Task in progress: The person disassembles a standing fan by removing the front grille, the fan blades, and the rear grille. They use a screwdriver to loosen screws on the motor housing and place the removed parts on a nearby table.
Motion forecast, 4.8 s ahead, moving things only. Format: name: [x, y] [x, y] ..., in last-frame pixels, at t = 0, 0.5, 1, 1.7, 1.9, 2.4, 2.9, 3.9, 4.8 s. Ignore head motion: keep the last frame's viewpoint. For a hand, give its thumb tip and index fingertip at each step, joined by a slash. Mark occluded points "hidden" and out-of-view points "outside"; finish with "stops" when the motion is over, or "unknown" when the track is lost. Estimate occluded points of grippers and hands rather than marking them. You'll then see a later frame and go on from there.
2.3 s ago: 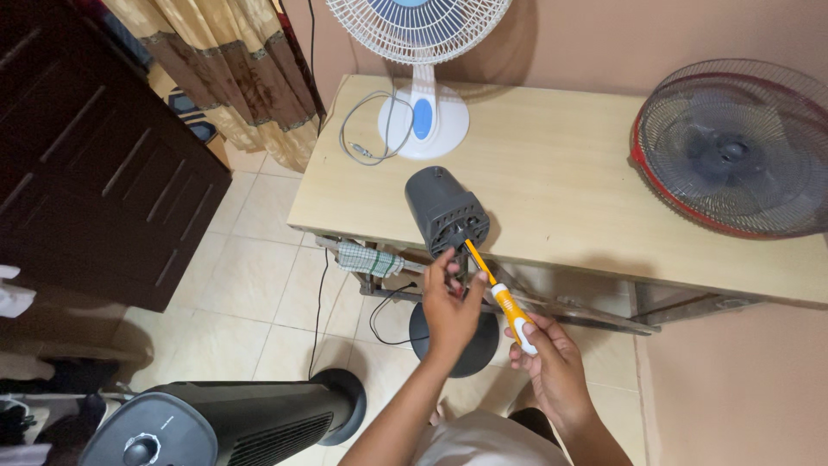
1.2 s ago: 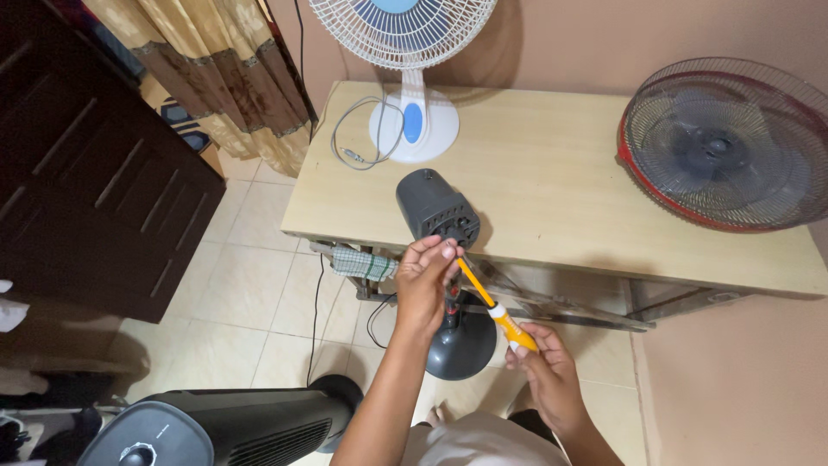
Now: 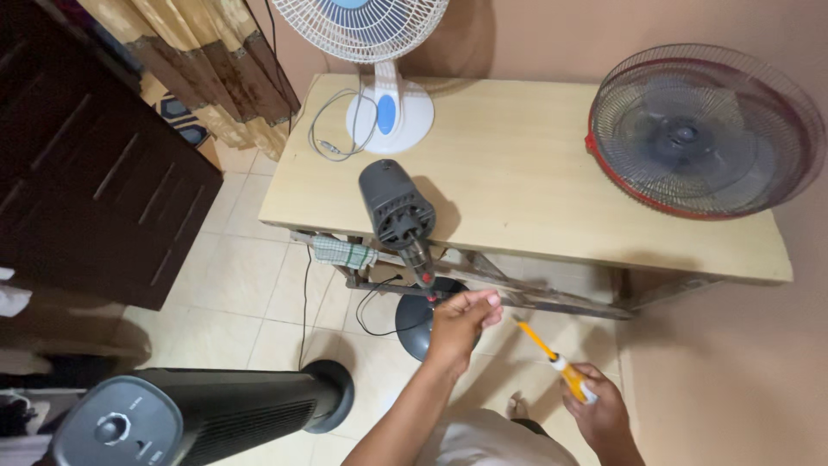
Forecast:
yellow and white screwdriver: [559, 362] [654, 367] [665, 366] [515, 304] [475, 284] [460, 274] [452, 270] stops
left hand: [492, 299]/[495, 294] [522, 228]/[524, 224] [535, 228]/[534, 217] [454, 269]/[456, 261] [447, 264]/[448, 251] [430, 252]/[433, 243] [429, 250]/[432, 241] [422, 250]/[432, 243] [425, 251]/[433, 248]
right hand: [591, 383]/[572, 368] [680, 389]/[647, 376] [689, 387]/[646, 371] [545, 326]/[533, 327] [498, 305]/[488, 307] [479, 293]/[472, 297] [455, 297]/[464, 291] [449, 280]/[451, 279] [455, 278]/[448, 286]

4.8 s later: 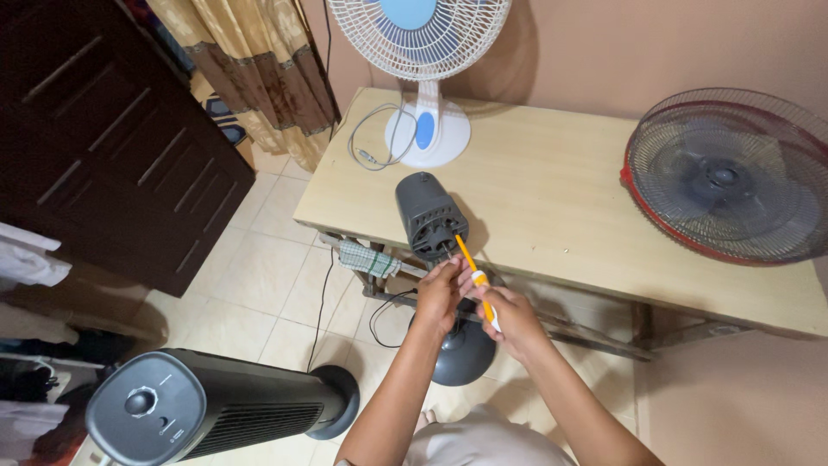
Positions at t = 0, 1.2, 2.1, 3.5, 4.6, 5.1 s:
yellow and white screwdriver: [480, 278] [450, 290] [442, 290] [447, 291] [621, 367] [658, 366]
left hand: [454, 261]/[461, 258] [434, 260]/[435, 255] [431, 259]/[430, 251] [414, 248]/[413, 235] [551, 274]/[547, 257] [578, 248]/[581, 249]
right hand: [483, 289]/[475, 297] [467, 298]/[443, 301] [455, 296]/[433, 302] [444, 302]/[444, 312] [630, 391]/[604, 387] [671, 380]/[646, 385]

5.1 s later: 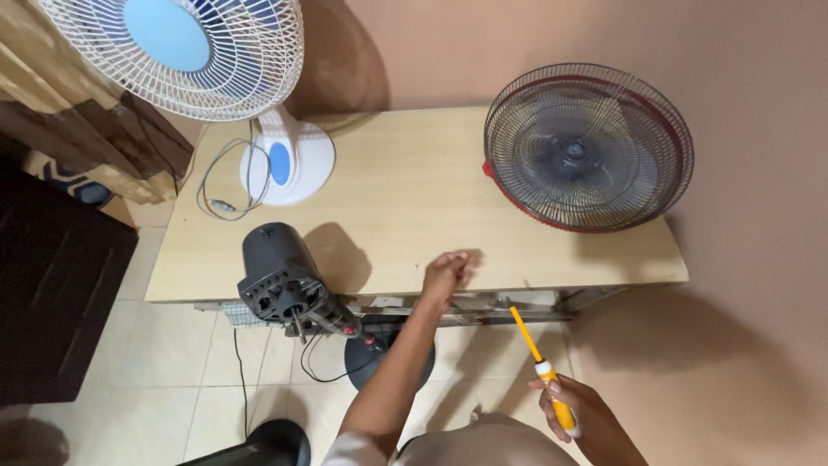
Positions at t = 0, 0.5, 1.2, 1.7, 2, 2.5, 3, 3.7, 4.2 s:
yellow and white screwdriver: [543, 369] [481, 372] [364, 399] [338, 365] [334, 355] [330, 352] [331, 353] [330, 344] [318, 352]
small metal screw: hidden [425, 308] [319, 328] [305, 298] [305, 297] hidden hidden hidden hidden
left hand: [463, 255]/[466, 255] [412, 304]/[424, 306] [308, 328]/[323, 327] [307, 302]/[318, 299] [309, 306]/[321, 300] [312, 308]/[324, 301] [312, 308]/[325, 302] [310, 310]/[325, 303] [324, 311]/[328, 312]
right hand: [554, 384]/[538, 389] [494, 389]/[475, 393] [374, 426]/[367, 419] [346, 390]/[350, 381] [340, 377]/[345, 371] [337, 370]/[340, 368] [338, 368]/[342, 368] [341, 356]/[338, 360] [316, 395]/[335, 370]

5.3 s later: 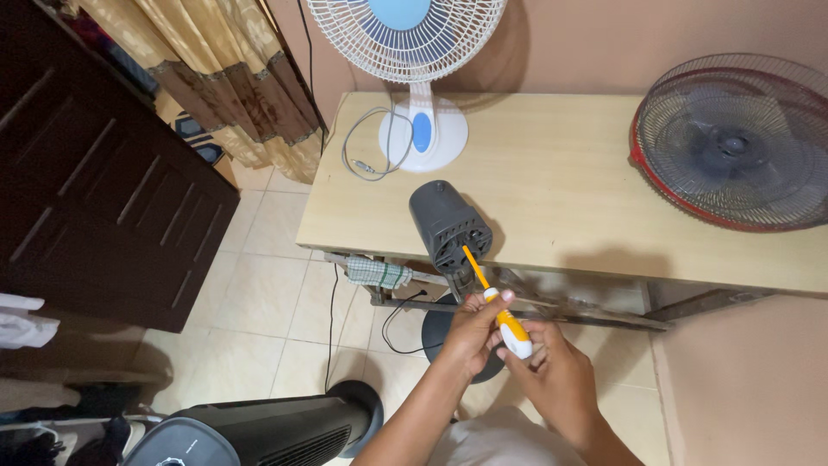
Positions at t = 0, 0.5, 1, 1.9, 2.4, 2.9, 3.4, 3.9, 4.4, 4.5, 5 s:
yellow and white screwdriver: [493, 298] [495, 297] [494, 295] [498, 295] [496, 295] [493, 298] [603, 273] [611, 220] [603, 207] stops
left hand: [508, 292]/[504, 297] [510, 300]/[500, 299] [506, 293]/[498, 293] [502, 294]/[509, 289] [480, 291]/[495, 298] [475, 287]/[489, 287] [486, 288]/[457, 271] [610, 267]/[588, 239] [653, 206]/[615, 187] [659, 194]/[616, 182] [650, 183]/[635, 180]
right hand: [506, 352]/[525, 328] [514, 351]/[531, 325] [512, 346]/[530, 321] [514, 334]/[517, 319] [501, 321]/[504, 316] [504, 321]/[494, 329] [606, 303]/[598, 303] [613, 245]/[619, 231] [599, 239]/[610, 215] [615, 257]/[627, 233] [737, 272]/[719, 279]

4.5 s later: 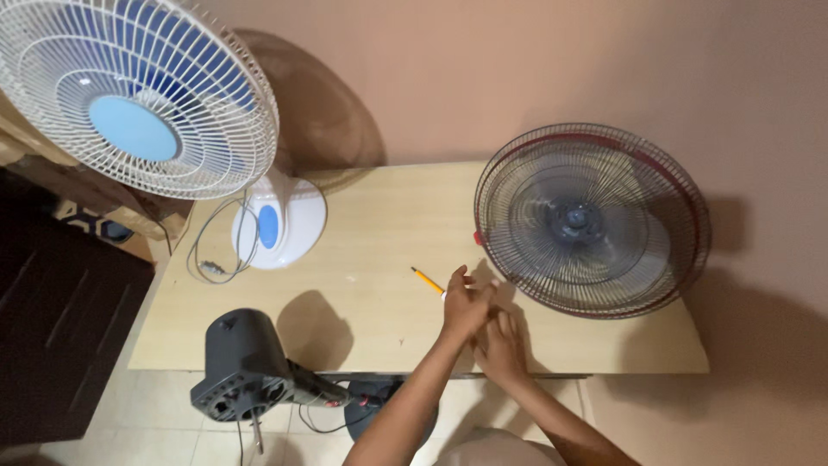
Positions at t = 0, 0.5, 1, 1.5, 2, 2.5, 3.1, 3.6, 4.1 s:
black wire rear fan grille: [590, 220] [586, 225] [581, 229] [513, 226] [352, 397] [304, 418] [289, 382] [283, 380] [281, 385]
left hand: [494, 283]/[462, 267] [501, 261]/[490, 256] [487, 293]/[477, 274] [361, 352]/[370, 327] outside outside outside outside/[159, 453] [131, 455]/[79, 443]
right hand: [475, 342]/[486, 314] [595, 349]/[587, 351] [612, 342]/[605, 334] [575, 365]/[578, 339] [509, 359]/[506, 334] [423, 355]/[422, 340] [403, 323]/[402, 311] [396, 326]/[398, 307] [407, 323]/[403, 322]

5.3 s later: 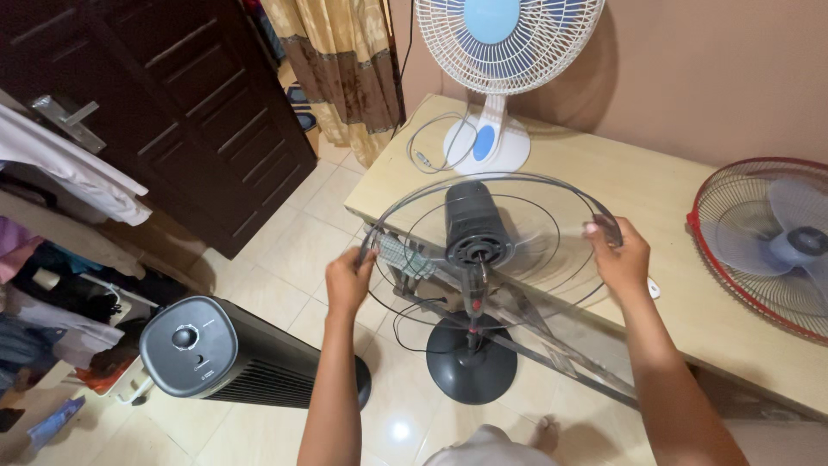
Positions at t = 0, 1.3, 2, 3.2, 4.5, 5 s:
black wire rear fan grille: [489, 251] [482, 252] [480, 245] [470, 249] [458, 254] [472, 249]
black plastic locking ring: [809, 241] [809, 241] [809, 241] [809, 241] [823, 206] [672, 260]
left hand: [373, 254]/[364, 262] [394, 288]/[395, 290] [385, 269]/[384, 271] [483, 260]/[472, 241] [484, 261]/[466, 252] [483, 278]/[471, 246]
right hand: [591, 228]/[595, 225] [544, 292]/[539, 295] [574, 248]/[575, 249] [573, 264]/[577, 258] outside [713, 266]/[676, 228]

